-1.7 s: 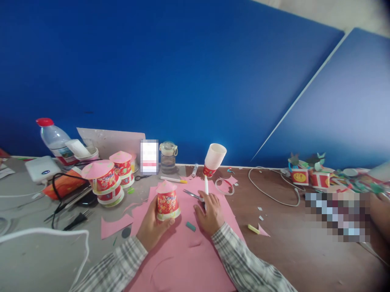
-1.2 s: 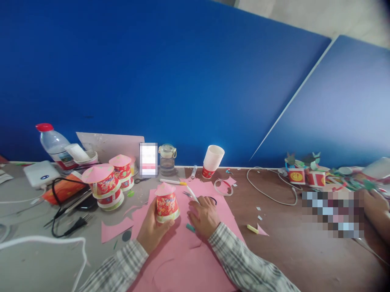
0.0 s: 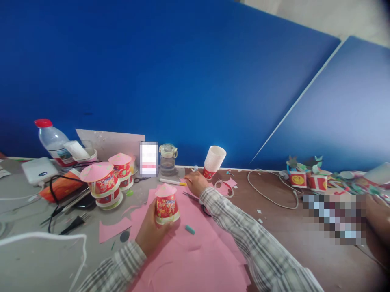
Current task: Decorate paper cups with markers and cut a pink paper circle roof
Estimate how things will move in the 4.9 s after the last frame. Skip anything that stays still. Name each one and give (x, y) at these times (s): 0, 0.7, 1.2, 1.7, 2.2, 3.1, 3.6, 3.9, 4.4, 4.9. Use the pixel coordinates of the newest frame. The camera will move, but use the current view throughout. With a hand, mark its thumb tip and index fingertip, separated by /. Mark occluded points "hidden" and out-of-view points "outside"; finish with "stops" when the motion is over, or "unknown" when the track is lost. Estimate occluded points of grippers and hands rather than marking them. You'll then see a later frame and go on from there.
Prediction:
red paper cup with pink cone roof: (166, 204) (165, 204) (166, 206) (178, 224) (167, 205) stops
white marker with green end: (172, 182) (173, 171) (198, 182) (187, 190) (217, 180) (188, 238) (186, 232) stops
left hand: (173, 222)/(164, 196) (172, 221)/(162, 197) (173, 222)/(163, 197) (171, 241)/(180, 211) (172, 222)/(164, 200) (174, 216)/(164, 200) (175, 219)/(166, 202) stops
right hand: (184, 181)/(183, 176) (174, 170)/(175, 167) (194, 176)/(195, 180) (179, 192)/(178, 198) (217, 176)/(215, 179) (177, 241)/(174, 219) (179, 233)/(175, 220) stops

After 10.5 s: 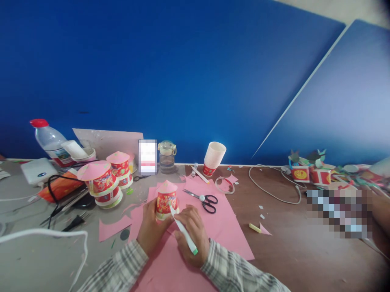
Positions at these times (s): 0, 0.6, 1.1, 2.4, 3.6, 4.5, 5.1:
right hand: (176, 231)/(172, 218) (177, 231)/(173, 218) (177, 230)/(173, 217) (175, 231)/(171, 218) (175, 234)/(170, 221) (175, 232)/(172, 219) (184, 227)/(182, 210)

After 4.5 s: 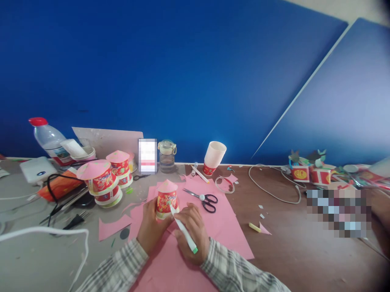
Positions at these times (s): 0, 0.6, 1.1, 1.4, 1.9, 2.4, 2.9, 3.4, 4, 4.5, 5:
right hand: (175, 231)/(172, 218) (184, 227)/(182, 209) (184, 230)/(179, 210) (182, 232)/(175, 215) (181, 228)/(176, 213) (180, 238)/(173, 221) (176, 236)/(171, 220) (175, 234)/(170, 220) (176, 233)/(171, 220) (180, 232)/(174, 222) (181, 229)/(176, 219)

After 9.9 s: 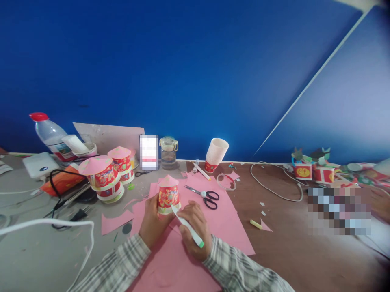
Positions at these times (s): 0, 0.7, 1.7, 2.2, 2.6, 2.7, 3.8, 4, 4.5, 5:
white marker with green end: (188, 227) (184, 227) (192, 225) (193, 223) (194, 222) (195, 219) (193, 221) (193, 221) (194, 227) (196, 219)
right hand: (181, 226)/(176, 216) (176, 228)/(172, 217) (185, 226)/(182, 212) (187, 224)/(184, 209) (189, 226)/(187, 205) (191, 225)/(186, 204) (184, 223)/(182, 208) (184, 224)/(183, 209) (189, 235)/(181, 213) (189, 221)/(184, 208)

